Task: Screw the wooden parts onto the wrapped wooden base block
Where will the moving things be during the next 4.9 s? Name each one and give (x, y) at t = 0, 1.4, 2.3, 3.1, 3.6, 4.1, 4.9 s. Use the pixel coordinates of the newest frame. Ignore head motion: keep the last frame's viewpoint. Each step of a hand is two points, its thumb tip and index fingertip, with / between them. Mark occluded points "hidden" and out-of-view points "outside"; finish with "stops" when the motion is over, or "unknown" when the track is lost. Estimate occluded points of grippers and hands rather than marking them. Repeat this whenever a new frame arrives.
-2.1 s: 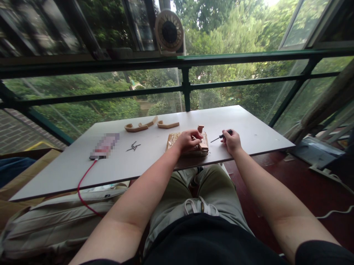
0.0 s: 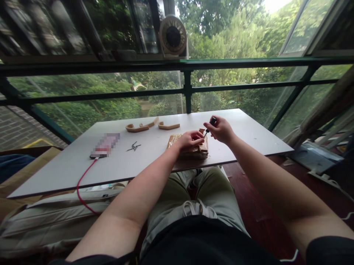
right hand: (204, 124)/(211, 128) (203, 125)/(210, 128) (208, 128)/(204, 126) (203, 129)/(206, 126) stops

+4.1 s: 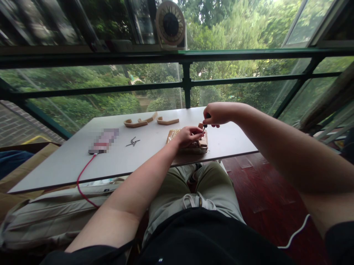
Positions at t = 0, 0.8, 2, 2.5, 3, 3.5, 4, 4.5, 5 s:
left hand: (204, 136)/(205, 134) (205, 136)/(204, 136) (205, 136)/(204, 137) (204, 135)/(204, 137) (204, 135)/(204, 136) (203, 134)/(203, 135) (198, 133)/(203, 134) (195, 136)/(202, 134) (200, 137)/(203, 135)
right hand: (205, 125)/(210, 126) (202, 125)/(211, 127) (201, 124)/(212, 128) (201, 125)/(212, 128) (201, 124)/(212, 128) (204, 124)/(201, 118) (206, 122)/(203, 121) (203, 122)/(205, 120) (200, 122)/(206, 122)

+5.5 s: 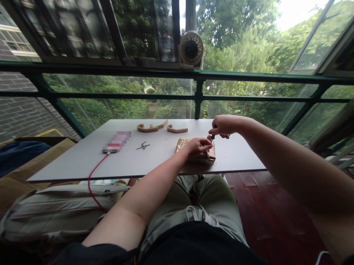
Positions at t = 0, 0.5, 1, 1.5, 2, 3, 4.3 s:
right hand: (211, 134)/(219, 136) (215, 140)/(214, 138) (213, 141)/(220, 140) (214, 143)/(214, 139) (214, 142)/(219, 142) (214, 143)/(220, 142) (222, 133)/(217, 133)

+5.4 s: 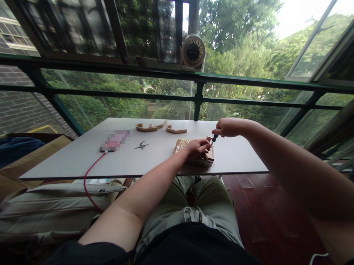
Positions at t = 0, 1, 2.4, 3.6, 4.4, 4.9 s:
right hand: (213, 134)/(221, 137) (219, 137)/(219, 138) (215, 140)/(216, 140) (213, 142)/(213, 140) (211, 143)/(216, 141) (217, 138)/(217, 138)

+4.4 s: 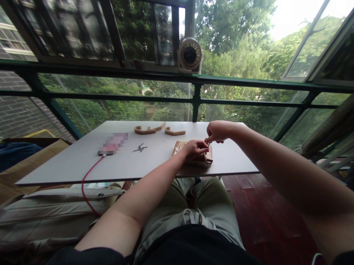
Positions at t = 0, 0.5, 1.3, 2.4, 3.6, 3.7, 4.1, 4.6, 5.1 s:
right hand: (209, 144)/(215, 142) (215, 139)/(215, 139) (211, 138)/(221, 142) (213, 142)/(215, 141) (212, 145)/(208, 142) stops

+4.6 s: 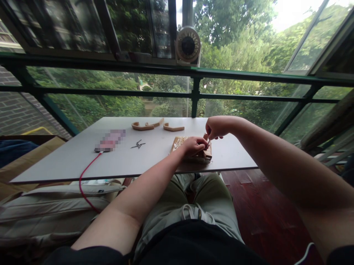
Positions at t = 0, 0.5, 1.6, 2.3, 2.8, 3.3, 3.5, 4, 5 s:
right hand: (212, 141)/(213, 139) (211, 142)/(217, 141) (210, 141)/(216, 139) (209, 142)/(214, 140) (213, 140)/(209, 133) (212, 134)/(217, 135) (210, 133)/(218, 135) (208, 132)/(219, 136) (212, 140)/(218, 141)

